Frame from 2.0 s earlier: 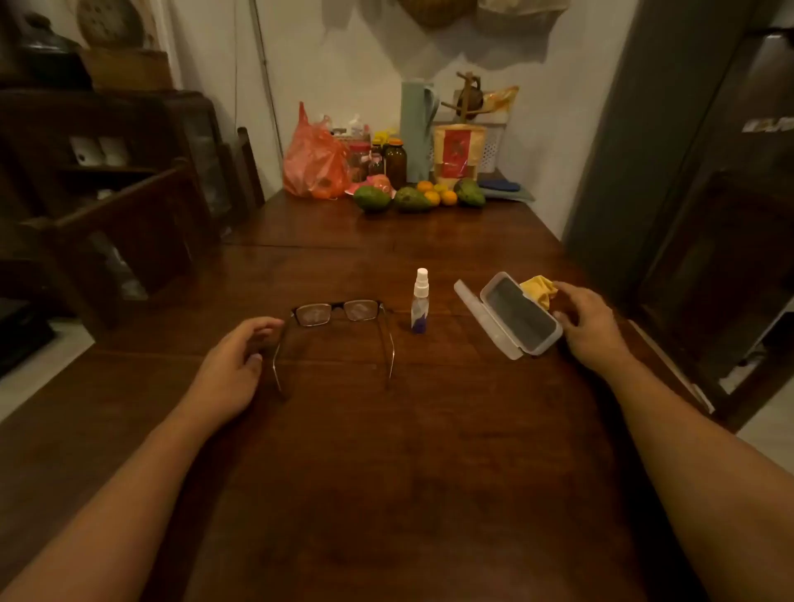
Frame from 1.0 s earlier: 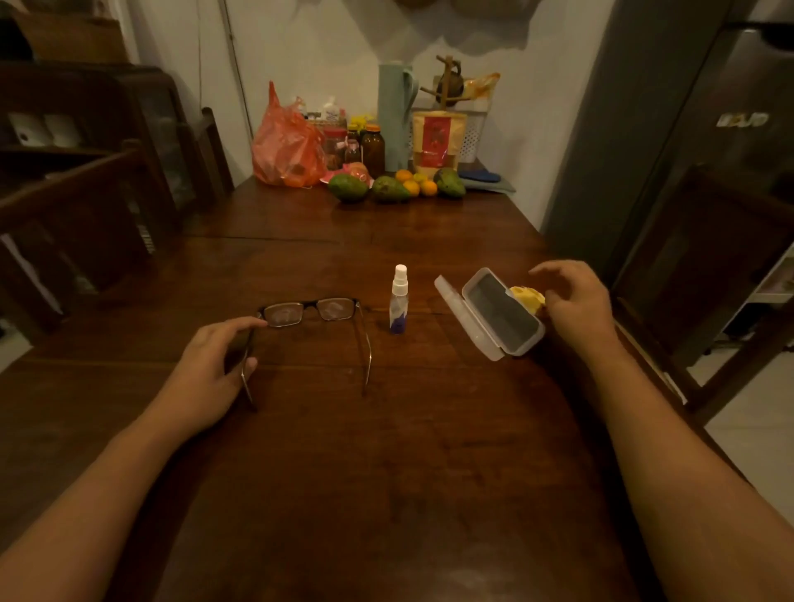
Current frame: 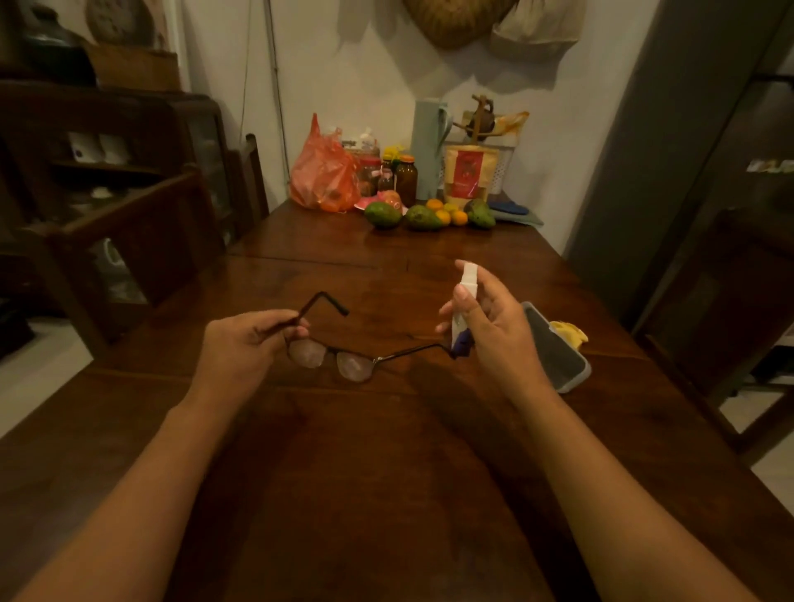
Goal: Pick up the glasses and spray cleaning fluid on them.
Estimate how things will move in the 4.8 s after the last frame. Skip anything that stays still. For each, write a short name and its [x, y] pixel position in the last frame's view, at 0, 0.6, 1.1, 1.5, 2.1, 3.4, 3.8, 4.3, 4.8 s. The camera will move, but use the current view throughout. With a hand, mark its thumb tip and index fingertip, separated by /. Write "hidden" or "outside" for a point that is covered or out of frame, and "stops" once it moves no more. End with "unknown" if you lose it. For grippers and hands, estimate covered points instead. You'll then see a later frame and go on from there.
black-framed glasses: [333, 356] [353, 334] [383, 348] [398, 344] [400, 343] [324, 319] [351, 303] [330, 352] [376, 346]
small spray bottle: [463, 313] [420, 347] [403, 352] [433, 338] [455, 336] [432, 363] [431, 361] [428, 388] [422, 382]
left hand: [293, 332]/[306, 319] [317, 315]/[319, 305] [363, 332]/[361, 323] [357, 327]/[356, 321] [355, 329]/[355, 319] [304, 333]/[313, 327] [368, 351]/[376, 314] [320, 344]/[333, 341] [368, 357]/[379, 344]
right hand: [460, 284]/[464, 258] [401, 342]/[393, 312] [388, 352]/[375, 321] [419, 338]/[413, 315] [444, 336]/[436, 319] [412, 366]/[410, 318] [410, 369]/[416, 322] [415, 349]/[402, 391] [416, 341]/[417, 400]

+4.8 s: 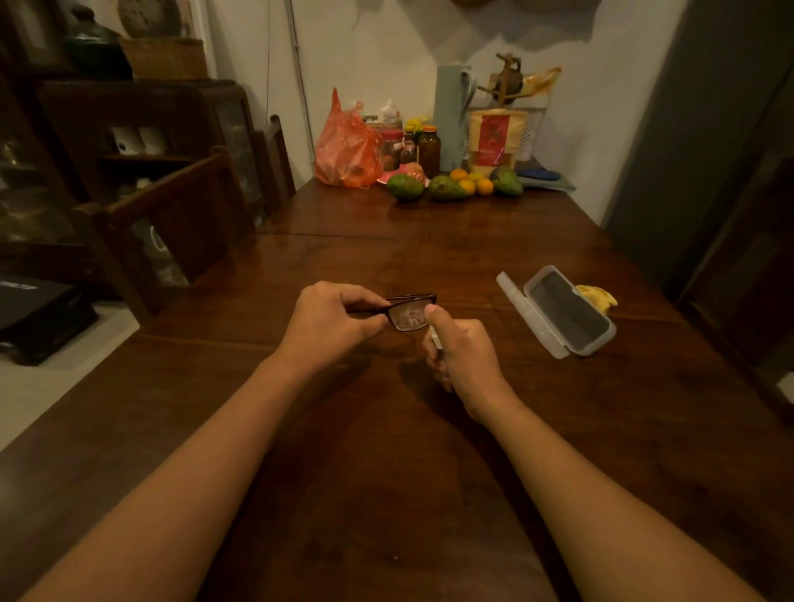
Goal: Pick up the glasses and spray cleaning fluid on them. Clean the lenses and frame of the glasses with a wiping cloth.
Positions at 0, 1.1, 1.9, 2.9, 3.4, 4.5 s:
black-framed glasses: [392, 309] [411, 312] [407, 310] [389, 329] [397, 326] [413, 328]
small spray bottle: [437, 343] [444, 343] [397, 367] [456, 329] stops
left hand: [384, 320]/[393, 306] [405, 321]/[406, 309] [400, 309]/[403, 315] [380, 335]/[388, 324] [391, 330]/[397, 314] [406, 331]/[408, 320]
right hand: [428, 301]/[430, 358] [426, 306]/[433, 363] [379, 340]/[402, 383] [444, 333]/[438, 305] [539, 254]/[531, 232] [589, 312]/[586, 308]

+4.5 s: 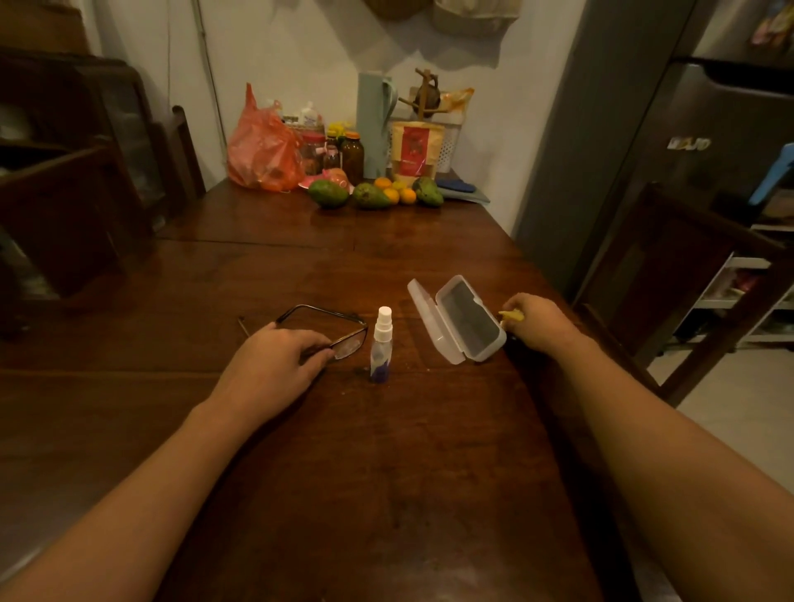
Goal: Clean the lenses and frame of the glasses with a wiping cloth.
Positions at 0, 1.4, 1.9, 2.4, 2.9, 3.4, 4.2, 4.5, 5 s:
black-framed glasses: [339, 343] [296, 352] [268, 355] [261, 344] [272, 348] [269, 332] [276, 331] [283, 332] [285, 333]
small spray bottle: [381, 345] [381, 345] [304, 389] [340, 326] [379, 316] [371, 315] stops
yellow wiping cloth: [512, 317] [336, 396] [325, 391] [341, 365] [376, 356] [318, 352] [304, 329] [306, 332] [313, 334]
left hand: [331, 347]/[333, 335] [289, 361]/[287, 361] [262, 366]/[263, 366] [255, 356]/[253, 357] [270, 361]/[266, 364] [261, 339]/[267, 347] [277, 339]/[289, 334] [277, 338]/[288, 337] [281, 340]/[292, 341]
right hand: [505, 318]/[502, 314] [334, 392]/[323, 361] [313, 395]/[300, 364] [338, 340]/[342, 321] [368, 329]/[395, 299] [317, 353]/[319, 310] [317, 340]/[311, 318] [325, 346]/[317, 319] [332, 342]/[326, 311]

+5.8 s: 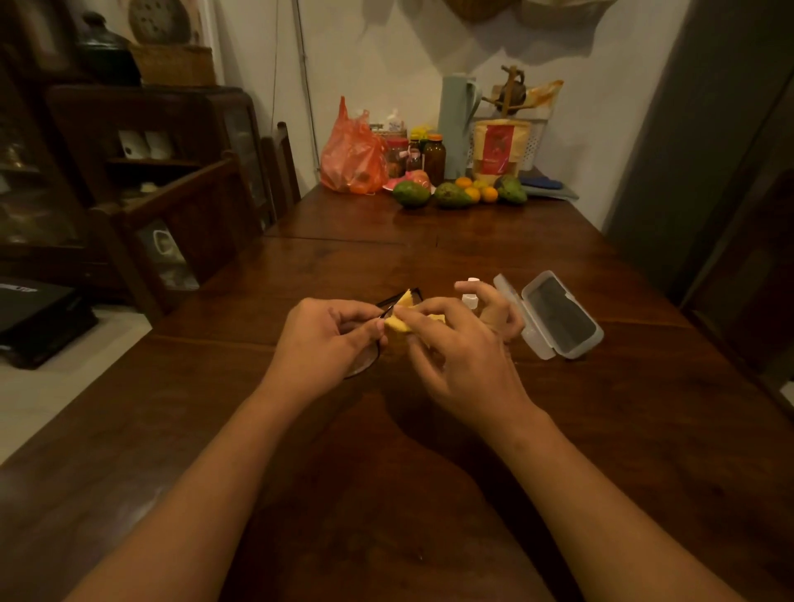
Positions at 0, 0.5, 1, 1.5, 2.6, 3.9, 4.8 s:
black-framed glasses: [383, 315] [375, 316] [377, 313] [373, 307] [366, 348] [377, 310] [373, 308]
left hand: [382, 322]/[395, 322] [366, 321]/[379, 310] [366, 315]/[381, 309] [361, 308]/[377, 306] [371, 318]/[387, 305] [366, 314]/[381, 308] [364, 313]/[380, 308]
right hand: [412, 335]/[404, 304] [405, 345]/[389, 313] [412, 344]/[402, 310] [414, 334]/[400, 308] [406, 336]/[391, 302] [433, 338]/[412, 306] [416, 342]/[401, 316]

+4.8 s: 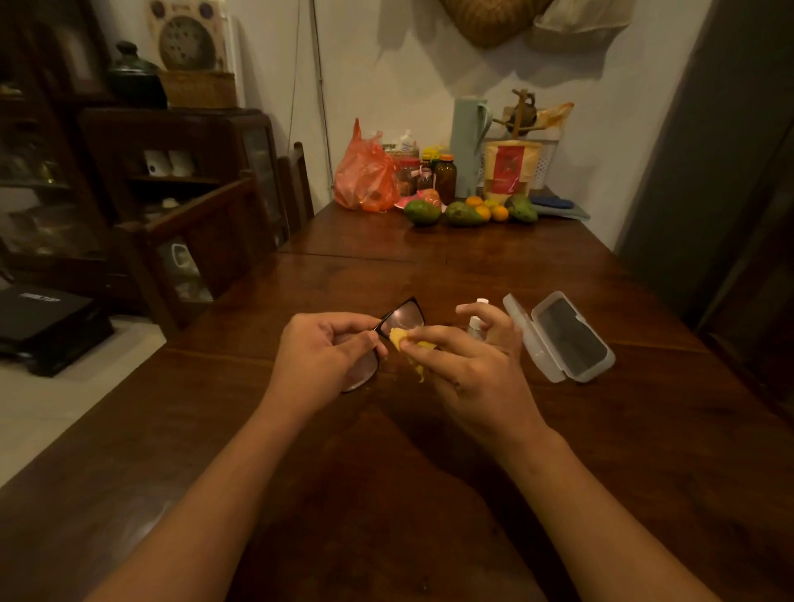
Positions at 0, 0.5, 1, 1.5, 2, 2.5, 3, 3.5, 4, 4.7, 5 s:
black-framed glasses: [381, 328] [384, 328] [385, 331] [387, 333] [386, 332] [386, 331] [389, 335] [387, 343] [388, 365] [396, 341] [458, 325]
yellow wiping cloth: [406, 341] [417, 340] [418, 330] [412, 332] [410, 343] [426, 328] [408, 325] [407, 347] [418, 381] [408, 371] [393, 348]
left hand: [372, 332]/[388, 328] [374, 333]/[388, 326] [377, 334]/[396, 328] [377, 334]/[393, 327] [374, 336]/[390, 329] [376, 334]/[393, 328] [380, 338]/[400, 333] [380, 346]/[394, 341] [384, 369]/[387, 334] [362, 365]/[366, 351] [378, 342]/[391, 333]
right hand: [423, 362]/[409, 336] [429, 355]/[421, 325] [434, 347]/[426, 312] [428, 352]/[419, 316] [431, 364]/[418, 333] [437, 356]/[428, 322] [424, 352]/[416, 315] [427, 364]/[411, 339] [431, 370]/[422, 349] [424, 357]/[416, 335] [405, 349]/[405, 329]

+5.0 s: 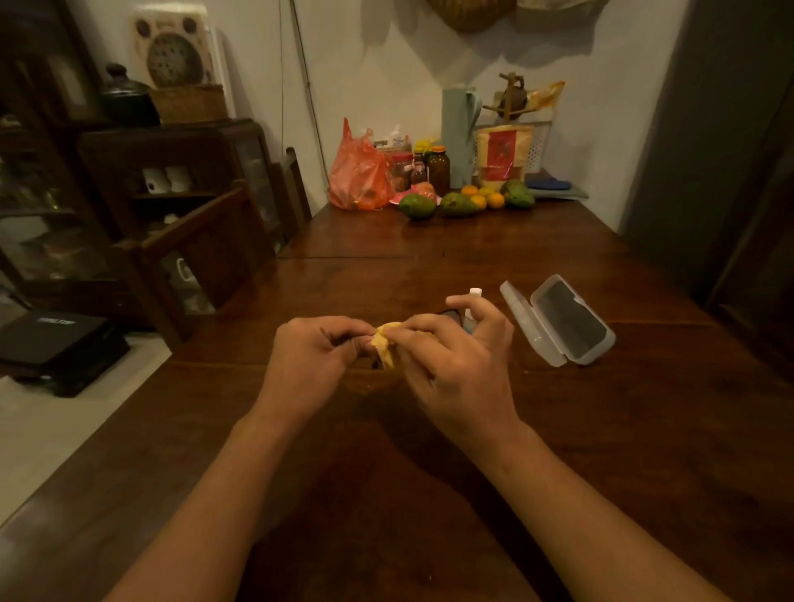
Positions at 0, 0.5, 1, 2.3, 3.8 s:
black-framed glasses: [449, 317] [410, 305] stops
yellow wiping cloth: [386, 344] [391, 330] [391, 344] [393, 330] [378, 377]
left hand: [371, 339]/[382, 329] [362, 326]/[369, 320] [362, 325]/[372, 321] [363, 324]/[373, 316] [359, 321]/[369, 314]
right hand: [398, 344]/[397, 325] [402, 346]/[398, 311] [407, 349]/[398, 322] [414, 338]/[400, 304] [390, 355]/[382, 323]

